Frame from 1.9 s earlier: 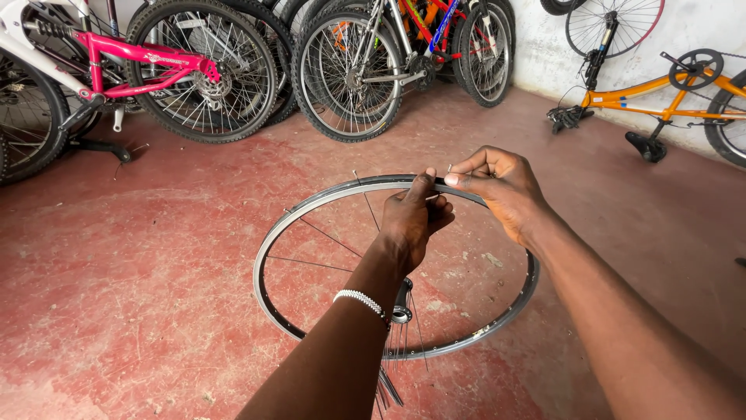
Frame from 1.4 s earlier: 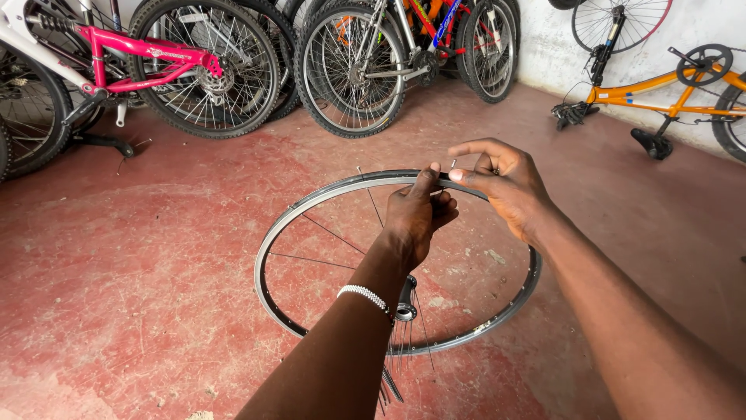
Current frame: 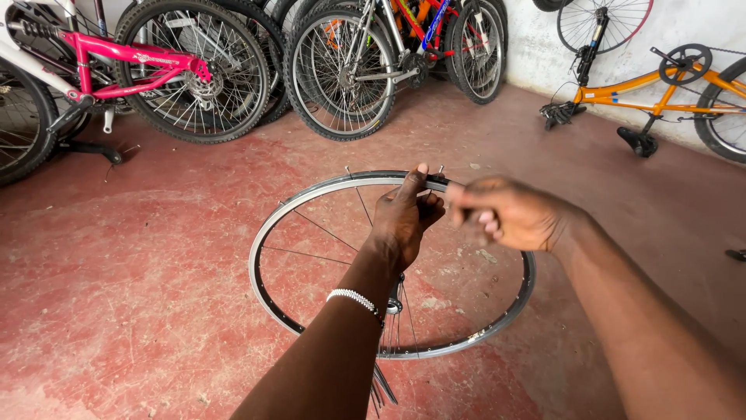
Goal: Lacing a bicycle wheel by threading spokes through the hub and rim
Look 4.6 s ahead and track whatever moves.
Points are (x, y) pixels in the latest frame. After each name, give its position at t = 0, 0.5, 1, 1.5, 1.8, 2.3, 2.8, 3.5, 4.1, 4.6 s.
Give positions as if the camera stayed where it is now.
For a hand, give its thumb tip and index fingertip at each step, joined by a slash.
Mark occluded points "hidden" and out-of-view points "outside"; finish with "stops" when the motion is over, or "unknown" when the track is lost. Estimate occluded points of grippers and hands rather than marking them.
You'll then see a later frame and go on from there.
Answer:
partly laced silver bicycle wheel: (392, 265) (388, 267) (391, 266) (390, 265) (392, 265) (390, 266) (390, 267) (424, 244) stops
thin metal spoke: hidden (406, 305) (406, 298) (444, 290) (476, 299) (450, 274) (451, 237) (458, 221) (449, 224) (448, 225)
left hand: (421, 167)/(432, 181) (428, 172)/(436, 182) (428, 171)/(433, 182) (427, 168)/(433, 183) (427, 168)/(436, 180) (427, 168)/(432, 181) (419, 165)/(429, 180) (392, 162)/(414, 165) (384, 160)/(405, 163) (383, 160)/(403, 164)
right hand: (453, 191)/(459, 221) (406, 295)/(407, 287) (413, 296)/(419, 300) (431, 285)/(418, 275) (454, 285)/(442, 287) (459, 270)/(446, 272) (454, 225)/(449, 228) (475, 190)/(477, 201) (468, 186)/(465, 192) (465, 185)/(466, 194)

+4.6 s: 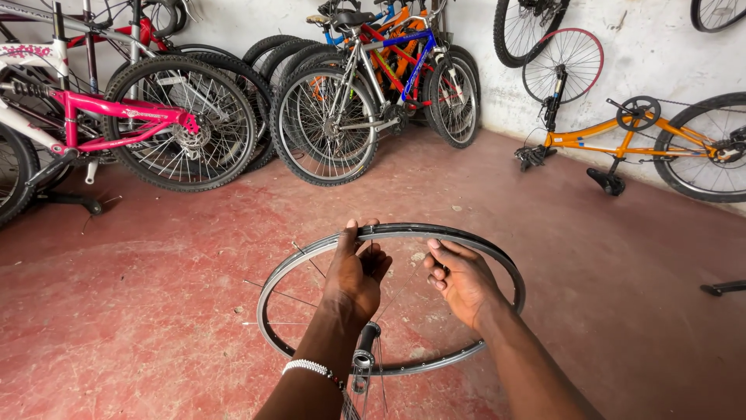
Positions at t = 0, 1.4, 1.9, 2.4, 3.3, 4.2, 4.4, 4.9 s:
partly laced silver bicycle wheel: (390, 299) (395, 300) (378, 302) (367, 307) (376, 301) (380, 308) stops
thin metal spoke: (417, 281) (422, 267) (412, 282) (401, 294) (393, 275) (401, 276) (404, 274) (413, 267)
handful of silver spoke nipples: hidden hidden hidden hidden (463, 274) (457, 247) (453, 250) hidden
small silver spoke nipple: hidden hidden hidden hidden (438, 261) (432, 220) (430, 221) (424, 228)
left hand: (351, 219)/(373, 220) (333, 222)/(358, 250) (413, 219)/(432, 252) (400, 214)/(419, 244) (397, 221)/(406, 234) (406, 231)/(412, 241) (409, 231)/(414, 241) (416, 231)/(418, 251)
right hand: (432, 241)/(433, 250) (462, 222)/(437, 238) (442, 227)/(424, 242) (468, 229)/(448, 242) (447, 253)/(433, 263) (441, 220)/(438, 220) (432, 227)/(433, 223) (422, 223)/(431, 235)

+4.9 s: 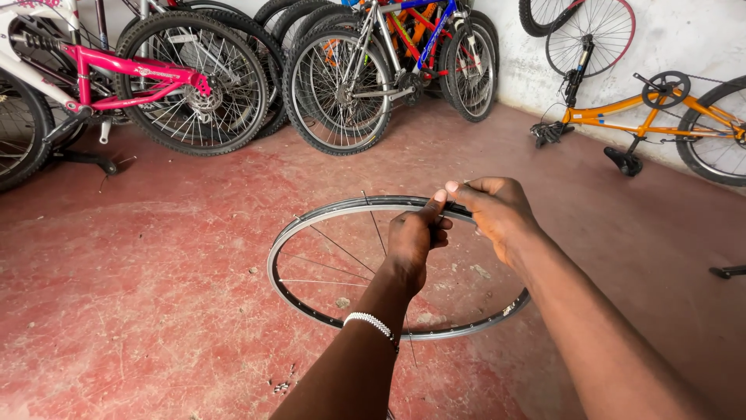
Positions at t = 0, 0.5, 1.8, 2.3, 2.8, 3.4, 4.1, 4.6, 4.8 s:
right hand: (449, 186)/(457, 198) (452, 196)/(458, 192) (445, 196)/(453, 197) (440, 195)/(448, 189) (442, 197)/(448, 190) (439, 200)/(445, 190) (444, 191)/(443, 187) (444, 198)/(447, 191) (442, 198)/(451, 189)

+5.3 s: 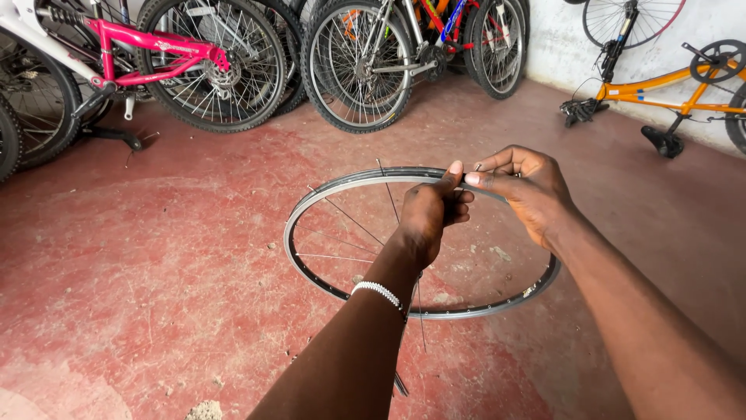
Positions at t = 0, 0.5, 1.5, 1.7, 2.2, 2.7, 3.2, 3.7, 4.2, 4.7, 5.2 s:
right hand: (467, 181)/(475, 164) (467, 182)/(473, 165) (470, 162)/(479, 161) (476, 167)/(476, 161) (479, 165)/(474, 157) (485, 161)/(482, 164) (483, 157)/(483, 163) (471, 168)/(472, 162) (469, 170)/(468, 154) (473, 168)/(471, 161) (466, 169)/(473, 162)

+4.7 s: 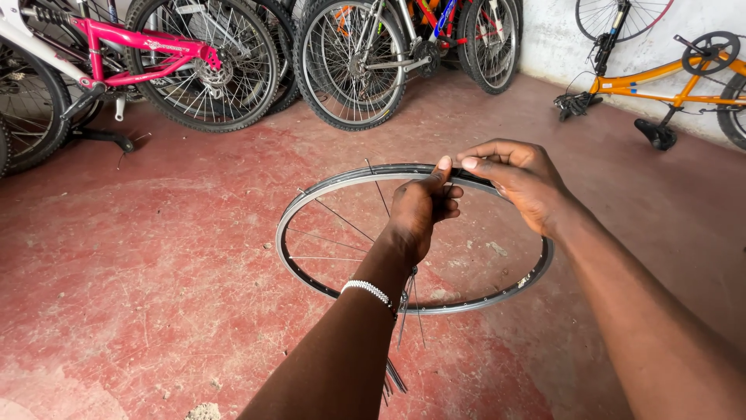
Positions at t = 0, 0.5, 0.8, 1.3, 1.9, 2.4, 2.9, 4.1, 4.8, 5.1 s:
partly laced silver bicycle wheel: (415, 239) (413, 239) (413, 239) (412, 238) (410, 237) (407, 238) (410, 239) (400, 232) stops
thin metal spoke: (448, 194) (450, 193) (446, 195) (442, 195) (440, 193) (437, 195) (434, 189) (428, 185) stops
thin metal spoke: hidden hidden hidden hidden hidden hidden (420, 304) (454, 280) (467, 227) (458, 224)
small silver spoke nipple: (462, 161) (460, 161) (458, 162) (454, 163) (453, 160) (442, 156) (442, 156) (442, 156) (442, 156) hidden
left hand: (447, 162)/(454, 178) (446, 161)/(451, 179) (445, 161)/(450, 179) (442, 159)/(446, 178) (445, 161)/(450, 177) (435, 156)/(437, 174) (436, 157)/(440, 175) (415, 150)/(417, 163) (415, 151)/(417, 165) (404, 158)/(414, 173)
right hand: (463, 165)/(461, 157) (456, 166)/(464, 159) (453, 165)/(457, 155) (452, 168)/(454, 156) (455, 164)/(465, 157) (462, 223)/(464, 238) (428, 289)/(423, 278) (465, 280)/(454, 275) (533, 180)/(485, 207) (518, 182)/(489, 210)

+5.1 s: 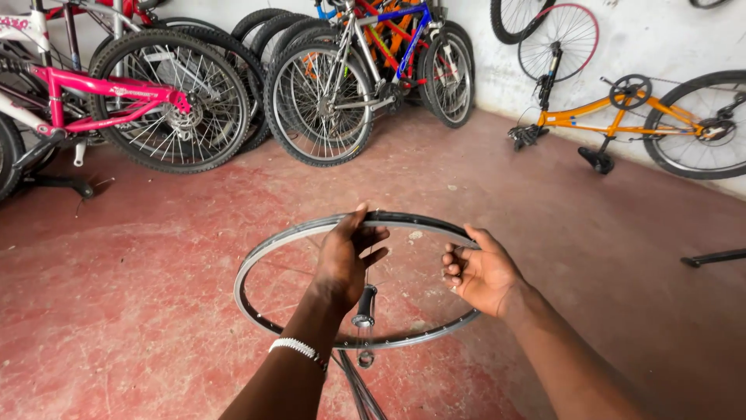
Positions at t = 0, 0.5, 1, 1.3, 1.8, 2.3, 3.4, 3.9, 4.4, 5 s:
partly laced silver bicycle wheel: (365, 280) (384, 289) stops
thin metal spoke: (420, 264) (408, 274) (400, 263) (407, 271) (411, 265) (408, 267) (409, 266) (409, 267) (410, 269) (405, 262)
handful of silver spoke nipples: hidden (440, 268) (427, 268) hidden hidden hidden hidden hidden hidden (429, 255)
left hand: (363, 206)/(374, 218) (321, 207)/(348, 248) (359, 219)/(384, 221) (360, 217)/(380, 220) (364, 218)/(383, 222) (366, 219)/(383, 222) (366, 221)/(385, 224) (367, 221)/(386, 223) (365, 218)/(383, 225) (394, 203)/(420, 235)
right hand: (471, 222)/(448, 248) (443, 214)/(422, 248) (412, 236)/(407, 244) (425, 238)/(417, 245) (425, 240)/(416, 245) (421, 245)/(412, 250) (420, 245)/(411, 248) (421, 242)/(412, 247) (424, 236)/(417, 241) (424, 214)/(405, 229)

